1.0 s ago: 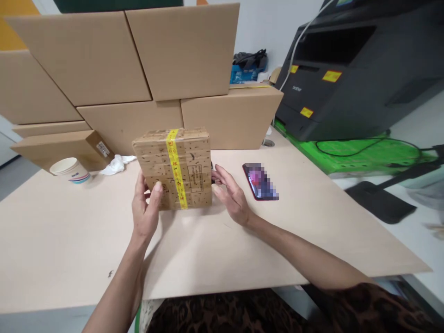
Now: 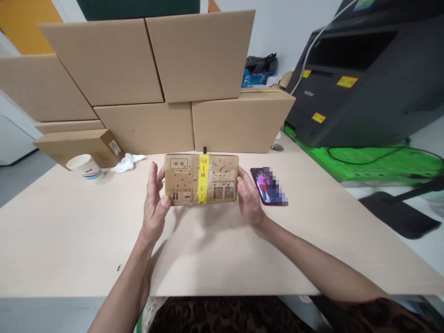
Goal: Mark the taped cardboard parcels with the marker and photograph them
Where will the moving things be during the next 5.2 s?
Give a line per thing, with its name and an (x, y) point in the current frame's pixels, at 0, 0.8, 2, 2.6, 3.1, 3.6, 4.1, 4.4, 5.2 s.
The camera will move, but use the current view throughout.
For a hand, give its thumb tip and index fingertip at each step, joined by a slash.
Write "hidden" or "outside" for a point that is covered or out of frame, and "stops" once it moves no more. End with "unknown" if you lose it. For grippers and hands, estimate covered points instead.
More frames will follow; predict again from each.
small cardboard parcel with yellow tape: (202, 179) (184, 165) (185, 165) (186, 172) (195, 172) (189, 168) (177, 176) (189, 181) (188, 186)
left hand: (165, 198)/(153, 164) (158, 167)/(167, 162) (159, 173)/(171, 182) (169, 174)/(172, 170) (170, 177)/(183, 188) (169, 178)/(172, 169) (157, 174)/(161, 176) (156, 181)/(160, 175) (128, 171)/(149, 168)
right hand: (238, 182)/(229, 162) (215, 166)/(209, 156) (220, 169)/(214, 166) (213, 186)/(209, 187) (225, 162)/(214, 163) (221, 170)/(211, 163) (209, 188)/(200, 179) (231, 168)/(226, 162) (230, 168)/(216, 166)

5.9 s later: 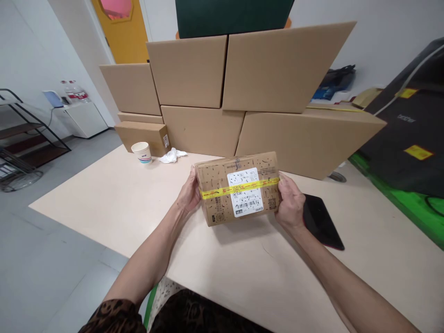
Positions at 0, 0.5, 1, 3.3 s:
small cardboard parcel with yellow tape: (239, 189) (249, 171) (235, 166) (266, 194)
left hand: (198, 166)/(211, 166) (203, 174)/(220, 163) unknown
right hand: (280, 180)/(272, 174) (258, 182)/(253, 185) (246, 188)/(243, 199) (281, 223)/(295, 155)

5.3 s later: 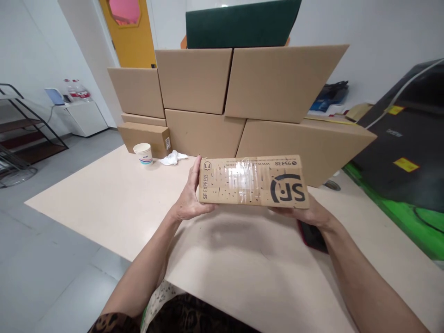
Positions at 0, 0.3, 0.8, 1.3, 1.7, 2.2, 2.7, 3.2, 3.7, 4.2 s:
small cardboard parcel with yellow tape: (253, 182) (248, 185) (247, 191) (238, 183) (220, 170) (225, 174) (237, 182) stops
black marker pen: hidden hidden hidden hidden (268, 182) (279, 182) (338, 185) (308, 200) (305, 203) (290, 212)
left hand: (221, 209)/(199, 155) (218, 206)/(205, 158) (217, 211)/(210, 164) (215, 205)/(205, 162) (205, 193)/(190, 155) (210, 196)/(194, 157) (216, 204)/(204, 161) (217, 204)/(205, 161) (217, 205)/(205, 162) (221, 206)/(207, 163)
right hand: (271, 205)/(282, 166) (264, 206)/(267, 177) (260, 209)/(266, 173) unknown

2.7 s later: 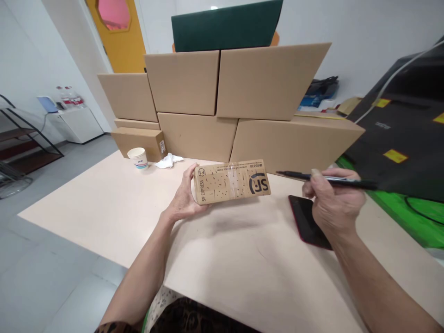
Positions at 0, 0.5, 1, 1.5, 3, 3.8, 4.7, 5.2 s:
black marker pen: (327, 180) (300, 197) (296, 200) (282, 211) (276, 231) (300, 250) stops
smartphone with red edges: (309, 222) (309, 222) (309, 222) (309, 222) (309, 222) (306, 215) (304, 215) (300, 213)
left hand: (212, 206)/(198, 164) (213, 206)/(198, 163) (213, 207)/(199, 164) (217, 207)/(201, 165) (218, 209)/(204, 166) stops
right hand: (308, 174)/(324, 175) (277, 189)/(273, 186) (265, 189)/(263, 184) (245, 198)/(246, 197) (242, 212)/(243, 217) (289, 215)/(298, 206) (304, 213)/(311, 210) (308, 217)/(314, 201)

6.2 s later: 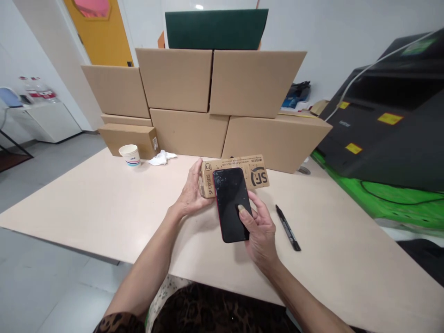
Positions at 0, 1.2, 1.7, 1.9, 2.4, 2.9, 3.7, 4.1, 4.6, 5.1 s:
small cardboard parcel with yellow tape: (234, 176) (236, 177) (233, 180) (234, 179) (234, 179) (234, 180) (234, 180) (231, 175) (241, 191) (241, 190)
smartphone with red edges: (233, 204) (232, 202) (266, 198) (298, 192) (292, 197) (290, 197) (290, 199) (296, 201) stops
left hand: (218, 200)/(200, 159) (216, 202)/(204, 160) (218, 203)/(204, 161) (218, 202)/(205, 160) (217, 202)/(205, 160) (217, 202)/(205, 160) (217, 202)/(202, 160) (218, 195)/(195, 156) (206, 160)/(215, 167) (208, 171)/(209, 171)
right hand: (239, 209)/(243, 193) (241, 204)/(242, 188) (276, 201)/(278, 188) (304, 192)/(307, 190) (294, 193)/(301, 196) (281, 202)/(303, 194) (283, 202)/(299, 199) (265, 194)/(266, 182) (273, 191)/(261, 182) (290, 184)/(264, 183)

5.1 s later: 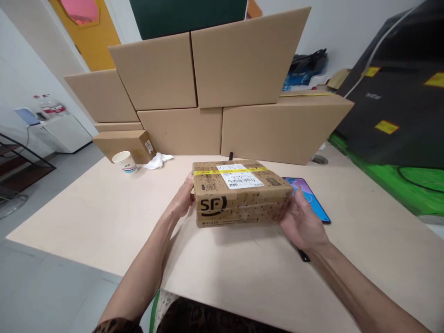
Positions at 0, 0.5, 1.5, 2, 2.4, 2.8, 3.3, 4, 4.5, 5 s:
small cardboard parcel with yellow tape: (238, 192) (229, 170) (223, 178) (214, 183) (224, 186) (231, 191) (222, 176) (229, 187) (232, 183) (230, 180)
right hand: (294, 185)/(265, 183) (276, 195)/(261, 183) (270, 198)/(256, 199) (265, 201)/(250, 192) (269, 209)/(255, 188) (268, 198)/(250, 194) (267, 215)/(250, 195) (269, 218)/(266, 188) (268, 206)/(263, 183) (265, 209)/(258, 185)

